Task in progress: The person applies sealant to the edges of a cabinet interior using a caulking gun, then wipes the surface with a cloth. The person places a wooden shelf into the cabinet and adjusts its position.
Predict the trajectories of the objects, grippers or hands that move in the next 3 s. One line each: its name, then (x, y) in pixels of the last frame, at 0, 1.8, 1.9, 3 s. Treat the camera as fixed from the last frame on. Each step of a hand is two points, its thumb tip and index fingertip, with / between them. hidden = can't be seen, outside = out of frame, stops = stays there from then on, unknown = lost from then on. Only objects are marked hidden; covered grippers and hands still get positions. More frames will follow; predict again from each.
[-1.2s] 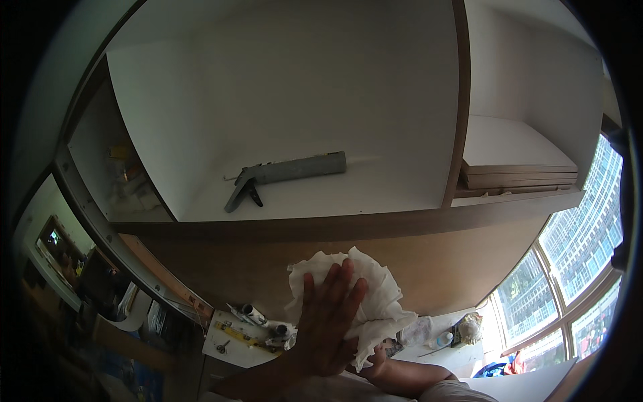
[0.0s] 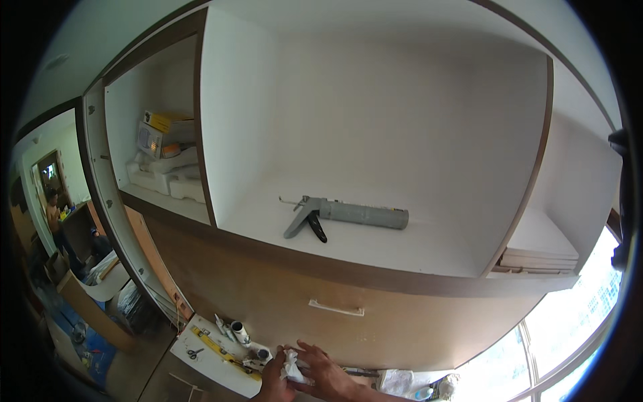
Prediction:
white cloth: (293, 368) (247, 338) (248, 351) (423, 281)
left hand: (282, 352)/(289, 349) (232, 313)/(267, 310) (214, 305)/(247, 299) (248, 279)/(279, 270)
right hand: (293, 382)/(288, 363) (255, 358)/(248, 343) (259, 362)/(247, 349) (424, 289)/(426, 269)

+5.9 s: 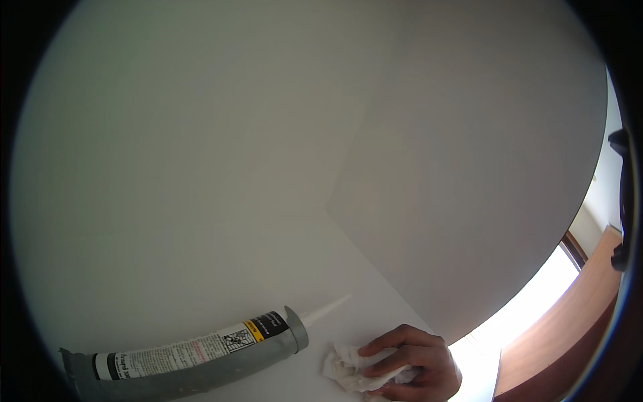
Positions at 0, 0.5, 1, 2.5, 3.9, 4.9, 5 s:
white cloth: (360, 369) (347, 365) (353, 368) (366, 353) (375, 337) stops
grey caulking gun: (186, 360) (186, 360) (186, 360) hidden hidden outside outside
right hand: (369, 393)/(371, 375) (362, 390)/(364, 373) (354, 374)/(351, 356) (360, 327)/(350, 297) outside outside outside

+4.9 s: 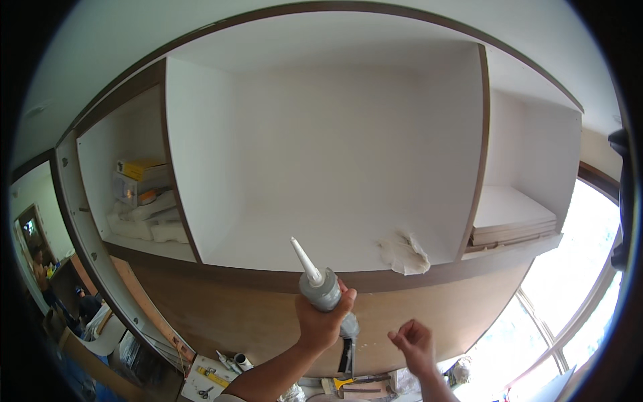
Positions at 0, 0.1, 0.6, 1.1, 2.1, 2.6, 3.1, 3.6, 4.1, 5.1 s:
grey caulking gun: (332, 305) (329, 305) (326, 309) (315, 270) (319, 249) (321, 242) (322, 242) (322, 243) (324, 244) (323, 259)
left hand: (352, 295)/(336, 282) (351, 298)/(336, 287) (339, 309)/(322, 292) (329, 275)/(318, 253) (322, 207)/(329, 229) (325, 211)/(331, 231) (324, 209)/(333, 229) (325, 208)/(332, 230) (326, 208)/(332, 234) (325, 202)/(332, 225)
right hand: (386, 335)/(394, 337) (392, 325)/(404, 313) (358, 288)/(361, 270) (379, 238)/(383, 222) (432, 74)/(424, 68) (430, 72)/(429, 70) (428, 73)/(433, 74) (430, 91)/(430, 86) (429, 70)/(430, 68) (400, 197)/(404, 189)

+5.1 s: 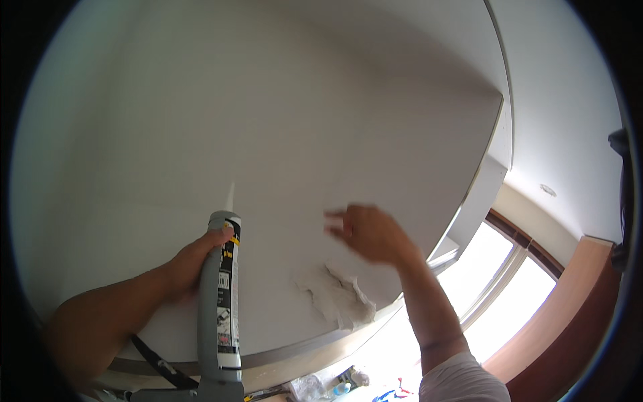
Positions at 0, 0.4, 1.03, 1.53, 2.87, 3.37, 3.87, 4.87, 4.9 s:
white cloth: (338, 295) (338, 295) (338, 295) (338, 295) hidden hidden hidden outside outside
grey caulking gun: (220, 307) (195, 295) outside outside outside outside outside stops
left hand: (228, 224)/(233, 258) (215, 212)/(222, 252) outside (308, 369)/(301, 330) unknown
right hand: (332, 223)/(332, 210) (322, 298)/(331, 297) outside outside outside outside outside outside outside

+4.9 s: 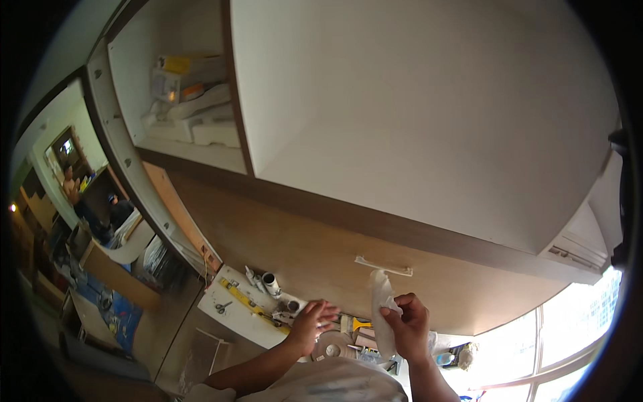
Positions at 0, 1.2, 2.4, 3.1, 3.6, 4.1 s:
white cloth: (384, 310) (333, 324) (356, 329) (362, 332) (357, 348) (309, 361)
left hand: (326, 298)/(332, 302) (323, 315)/(331, 316) (355, 326)/(362, 331) (346, 321)/(364, 324) (339, 362)/(350, 336) (310, 362)/(295, 354)
right hand: (378, 313)/(384, 308) (331, 368)/(337, 359) (351, 347)/(353, 334) (357, 340)/(377, 319) (352, 367)/(358, 357) (387, 401)/(386, 401)

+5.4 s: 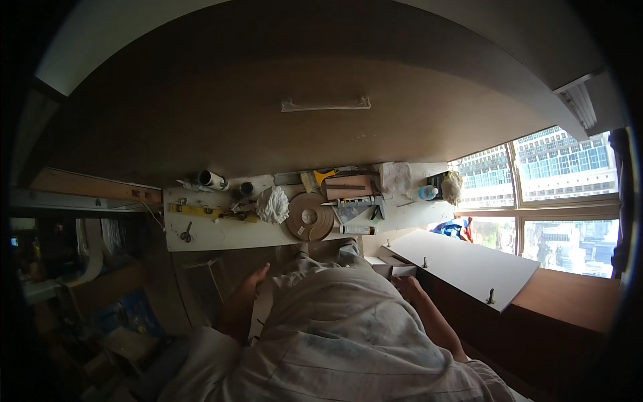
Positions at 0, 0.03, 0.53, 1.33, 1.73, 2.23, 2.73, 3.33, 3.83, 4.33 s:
white wooden shelf board: hidden hidden (594, 89) (594, 89) (594, 89) (600, 109) (596, 103) (600, 136) (599, 219) (605, 268)
left hand: (273, 253)/(258, 257) (275, 256)/(261, 259) (291, 227)/(283, 233) (521, 66)/(507, 20) (482, 30)/(453, 1) (483, 28)/(450, 2) (480, 30)/(458, 9) (491, 41)/(468, 15) (542, 159)/(525, 114) (539, 293)/(540, 259)
right hand: (392, 279)/(393, 286) (389, 280)/(391, 289) (378, 269)/(381, 268) (579, 94)/(590, 83) (576, 81)/(569, 67) (593, 112)/(591, 100) (594, 111)/(576, 99) (601, 168)/(592, 150) (582, 270)/(585, 248) (546, 344)/(557, 319)

